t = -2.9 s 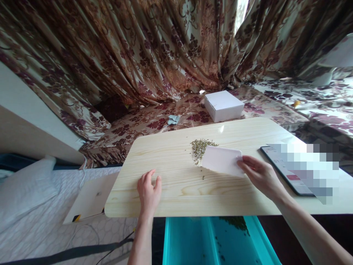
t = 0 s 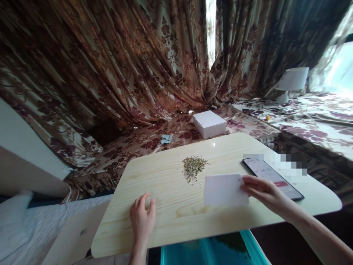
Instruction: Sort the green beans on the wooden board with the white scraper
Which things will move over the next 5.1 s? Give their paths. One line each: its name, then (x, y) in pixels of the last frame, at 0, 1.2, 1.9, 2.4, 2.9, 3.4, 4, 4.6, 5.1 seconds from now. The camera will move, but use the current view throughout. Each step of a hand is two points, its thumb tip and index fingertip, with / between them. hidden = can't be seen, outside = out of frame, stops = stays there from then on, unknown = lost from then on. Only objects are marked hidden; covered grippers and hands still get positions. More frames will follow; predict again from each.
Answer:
white plastic scraper: (226, 190) (220, 169) (218, 173) (216, 172) (217, 172) (217, 175) (215, 174) (215, 175) (217, 176)
right hand: (240, 185)/(234, 183) (232, 171)/(232, 168) (230, 174)/(230, 169) stops

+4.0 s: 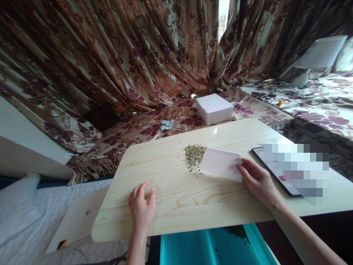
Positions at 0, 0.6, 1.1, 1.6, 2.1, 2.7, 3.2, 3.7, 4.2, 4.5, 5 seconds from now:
white plastic scraper: (222, 164) (221, 166) (223, 167) (223, 167) (221, 169) (219, 168) (217, 169) (215, 169) (215, 171) (215, 167) (211, 167)
right hand: (236, 165)/(235, 160) (236, 165)/(235, 160) (238, 165)/(237, 160) (236, 165)/(236, 160) (234, 167)/(234, 162) (234, 168)/(232, 162) (232, 170)/(230, 164) (230, 170)/(228, 163) (230, 169)/(228, 164) (230, 165)/(229, 160) (225, 165)/(222, 161)

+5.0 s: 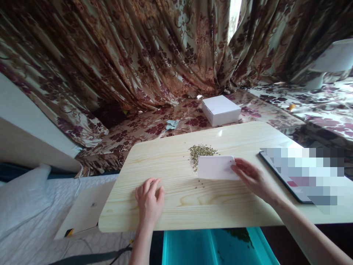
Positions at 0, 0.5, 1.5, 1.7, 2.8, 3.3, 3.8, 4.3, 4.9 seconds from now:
white plastic scraper: (217, 168) (202, 169) (207, 196) (217, 213) (223, 169) (220, 167) stops
right hand: (232, 167)/(228, 163) (217, 167)/(213, 162) (223, 183)/(220, 184) (232, 196)/(230, 200) (237, 170)/(234, 166) (234, 168)/(233, 166) (231, 167)/(230, 166) stops

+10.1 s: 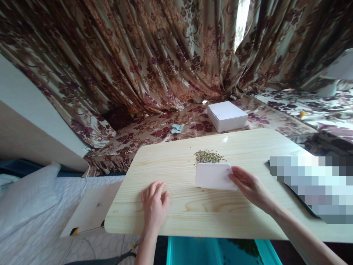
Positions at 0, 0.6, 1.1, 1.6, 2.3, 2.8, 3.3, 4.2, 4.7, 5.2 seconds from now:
white plastic scraper: (216, 177) (189, 179) (180, 193) (187, 197) (217, 239) (234, 238) (229, 179) (221, 176) (218, 178) (219, 180)
left hand: (166, 191)/(166, 183) (158, 189)/(161, 183) (160, 190)/(161, 184) (163, 190)/(162, 185) stops
right hand: (227, 174)/(225, 174) (201, 171)/(201, 175) (189, 178)/(184, 177) (196, 181)/(192, 180) (229, 213)/(225, 219) (252, 219)/(247, 222) (246, 181)/(243, 178) (236, 176)/(233, 174) (231, 177)/(228, 176) (233, 179)/(231, 177)

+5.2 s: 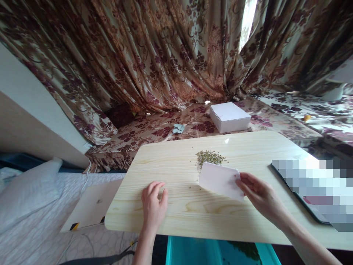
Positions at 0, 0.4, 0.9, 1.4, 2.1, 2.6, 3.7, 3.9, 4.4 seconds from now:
white plastic scraper: (221, 181) (224, 174) (218, 177) (222, 178) (173, 178) (168, 185) (187, 199) (192, 203) (205, 224)
right hand: (236, 180)/(234, 179) (239, 176)/(238, 175) (232, 177)/(231, 175) (237, 178)/(236, 177) (183, 167)/(180, 166) (176, 171)/(172, 170) (196, 179)/(189, 178) (201, 183)/(194, 181) (216, 200)/(209, 200)

